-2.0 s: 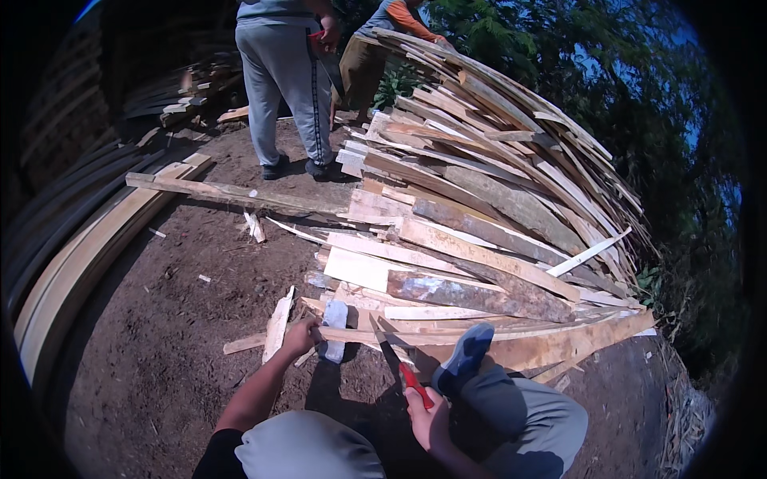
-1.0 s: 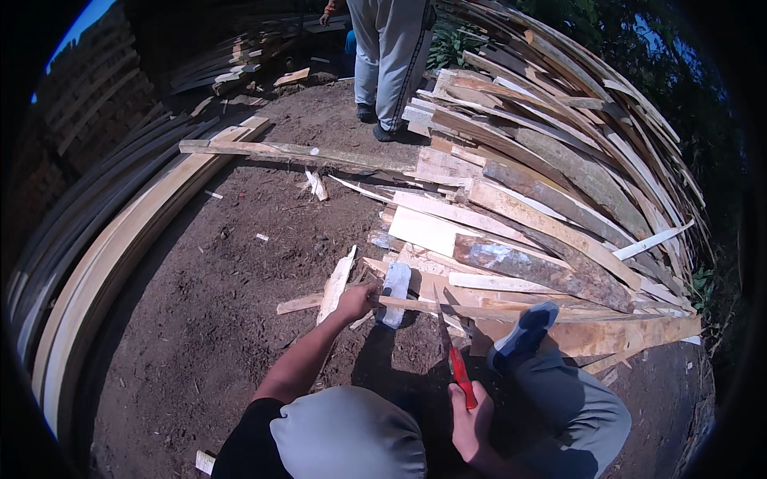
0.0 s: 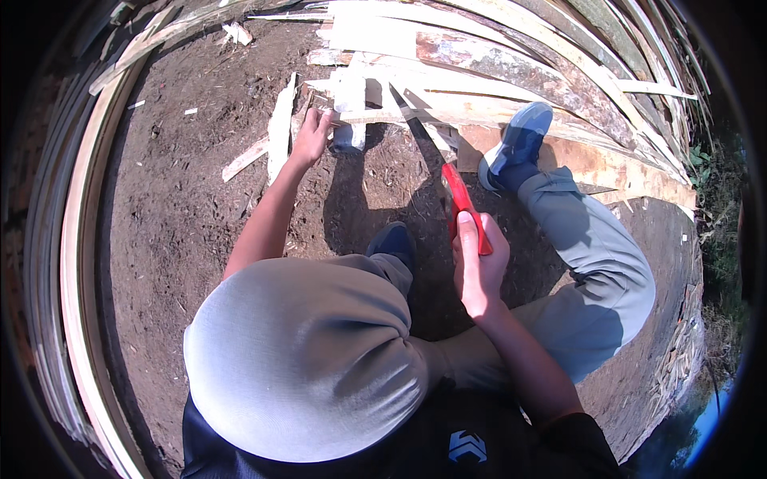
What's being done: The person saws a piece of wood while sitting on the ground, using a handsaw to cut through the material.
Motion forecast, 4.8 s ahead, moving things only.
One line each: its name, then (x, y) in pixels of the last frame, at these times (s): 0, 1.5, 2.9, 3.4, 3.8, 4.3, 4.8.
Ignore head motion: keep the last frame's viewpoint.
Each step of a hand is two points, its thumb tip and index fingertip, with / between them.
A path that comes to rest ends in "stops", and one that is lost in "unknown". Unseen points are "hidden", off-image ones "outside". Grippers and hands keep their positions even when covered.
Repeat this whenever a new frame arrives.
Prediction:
red-handled handsaw: (446, 171) (449, 176) (454, 155) (433, 145) (429, 142) (461, 216) (440, 145)
right hand: (463, 217)/(458, 235) (468, 223)/(463, 243) (479, 205)/(470, 223) (445, 179)/(439, 196) (439, 180)/(434, 195) (497, 265)/(484, 287) (455, 182)/(450, 202)

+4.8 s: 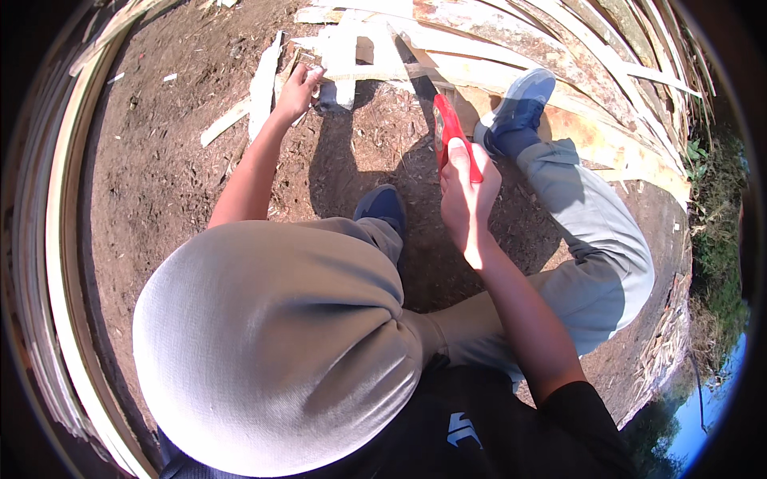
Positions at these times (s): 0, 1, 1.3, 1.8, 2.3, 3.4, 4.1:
red-handled handsaw: (439, 103) (460, 236) (477, 137) (434, 130) (469, 109) (450, 112) (430, 109)
right hand: (454, 143)/(448, 165) (498, 282)/(486, 299) (514, 196)/(500, 212) (449, 185)/(437, 206) (508, 159)/(493, 183) (488, 148)/(475, 173) (447, 151)/(440, 171)

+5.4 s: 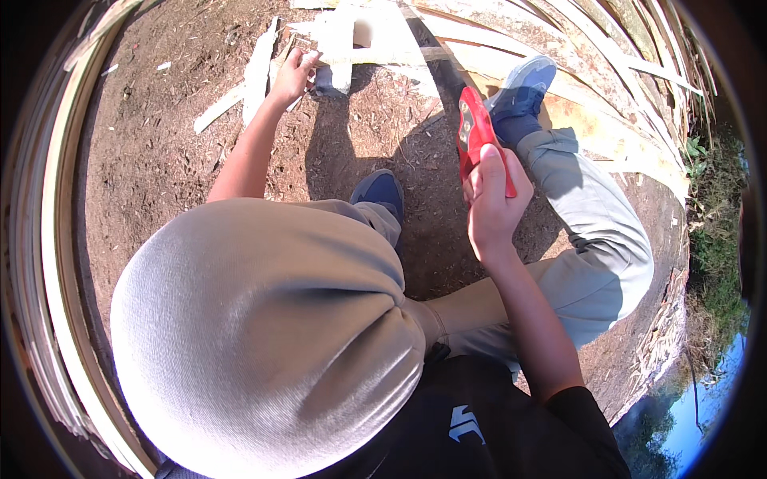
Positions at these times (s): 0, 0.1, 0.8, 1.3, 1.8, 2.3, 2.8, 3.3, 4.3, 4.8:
red-handled handsaw: (463, 96) (432, 98) (428, 99) (443, 116) (433, 108) (452, 144) (437, 101) (435, 134) (436, 137) (440, 127)
left hand: (321, 51)/(313, 63) (321, 52)/(313, 62) (317, 52)/(310, 61) (316, 50)/(310, 59) (320, 51)/(312, 59) (315, 48)/(310, 58) (291, 65)/(282, 69) (308, 60)/(301, 71) stops
right hand: (489, 149)/(479, 169) (453, 142)/(443, 161) (448, 141)/(439, 165) (476, 157)/(461, 178) (454, 146)/(445, 170) (467, 196)/(453, 216) (458, 143)/(450, 169) (454, 186)/(444, 210) (451, 186)/(441, 207) (461, 166)/(450, 189)

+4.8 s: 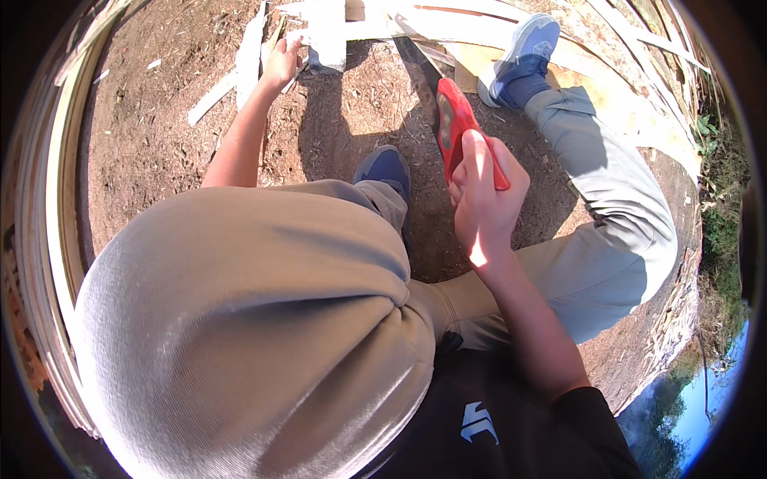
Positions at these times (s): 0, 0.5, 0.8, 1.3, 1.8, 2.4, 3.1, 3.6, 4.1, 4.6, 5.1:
red-handled handsaw: (445, 93) (423, 60) (414, 71) (463, 41) (474, 50) (448, 99) (434, 37) (442, 59) (432, 74) (426, 45) (465, 88)
long thin wooden slat: (446, 30) (445, 31) (446, 32) (444, 41) (444, 41) (479, 26) (464, 25) (463, 23) (454, 24) (462, 26) (453, 21)
left hand: (304, 37)/(300, 48) (307, 40)/(304, 49) (291, 52)/(282, 56) (240, 162)/(233, 157) (193, 46)/(196, 41) (359, 34)/(355, 22) (361, 42)/(360, 25) (356, 38)/(357, 21) (360, 40)/(360, 23) (363, 39)/(365, 22) (352, 36)/(352, 19)
right hand: (471, 135)/(460, 160) (448, 94)/(443, 126) (438, 115)/(436, 150) (476, 18)/(468, 25) (491, 58)/(478, 82) (467, 154)/(462, 172) (451, 66)/(448, 96) (457, 99)/(456, 128) (466, 118)/(463, 142) (444, 80)/(443, 109) (496, 132)/(483, 156)

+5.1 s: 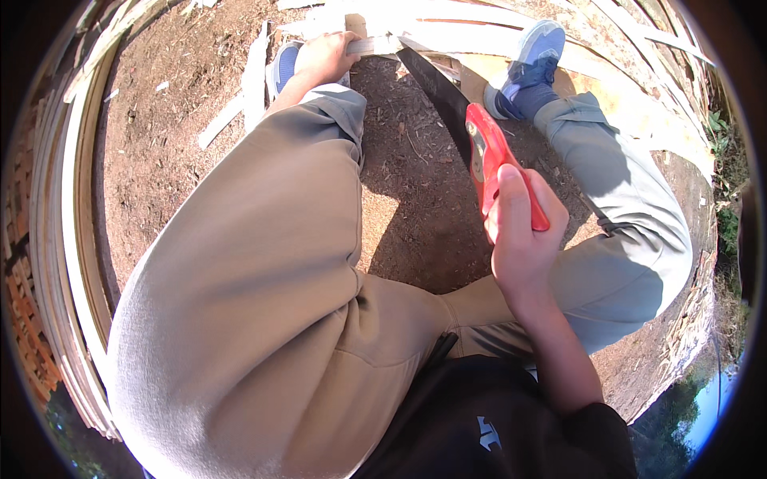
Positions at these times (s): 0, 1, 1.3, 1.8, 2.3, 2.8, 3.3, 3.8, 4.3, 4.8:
red-handled handsaw: (467, 120) (435, 70) (433, 67) (443, 120) (437, 77) (437, 126) (432, 78) (435, 102) (440, 86) (429, 119)
long thin wooden slat: (458, 42) (468, 46) (474, 47) (458, 42) (467, 46) (454, 47) (463, 47) (459, 44) (466, 45) (455, 46)
left hand: (362, 54)/(362, 36) (371, 54)/(370, 36) (381, 54)/(379, 37) (363, 56)/(361, 38) (365, 55)/(363, 39) (367, 53)/(365, 37) (367, 54)/(366, 38) (363, 56)/(361, 39) (366, 54)/(364, 39) (375, 55)/(374, 39)
right hand: (498, 166)/(485, 190) (454, 105)/(453, 135) (454, 108)/(453, 138) (458, 162)/(457, 187) (451, 119)/(447, 148) (454, 155)/(450, 183) (454, 122)/(450, 150) (453, 142)/(456, 168) (462, 131)/(460, 158) (450, 152)/(448, 181)

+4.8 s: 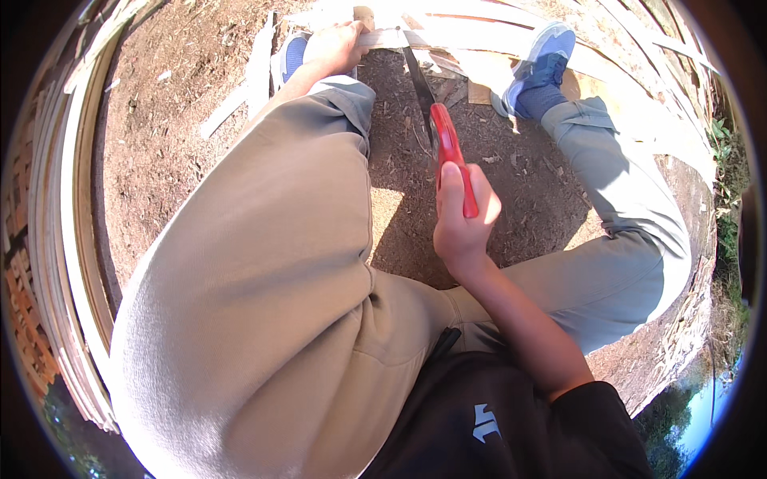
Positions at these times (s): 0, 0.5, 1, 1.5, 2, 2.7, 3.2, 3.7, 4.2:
red-handled handsaw: (435, 113) (440, 61) (440, 94) (428, 60) (438, 122) (433, 83) (434, 68) (429, 68) (416, 47)
long thin wooden slat: (463, 38) (470, 32) (473, 40) (468, 32) (468, 40) (469, 39) (479, 42) (470, 43) (487, 45)
left hand: (376, 46)/(375, 29) (369, 45)/(366, 28) (367, 44)/(365, 29) (370, 44)/(367, 30) (374, 45)/(373, 28) (371, 47)/(369, 30) (359, 51)/(359, 33) (356, 52)/(356, 33) (368, 55)/(366, 37)
right hand: (456, 147)/(453, 177) (450, 112)/(449, 137) (445, 129)/(449, 158) (440, 115)/(442, 145) (450, 162)/(447, 183) (443, 126)/(446, 155) (424, 119)/(436, 130) (424, 116)/(434, 134) (431, 118)/(437, 131)

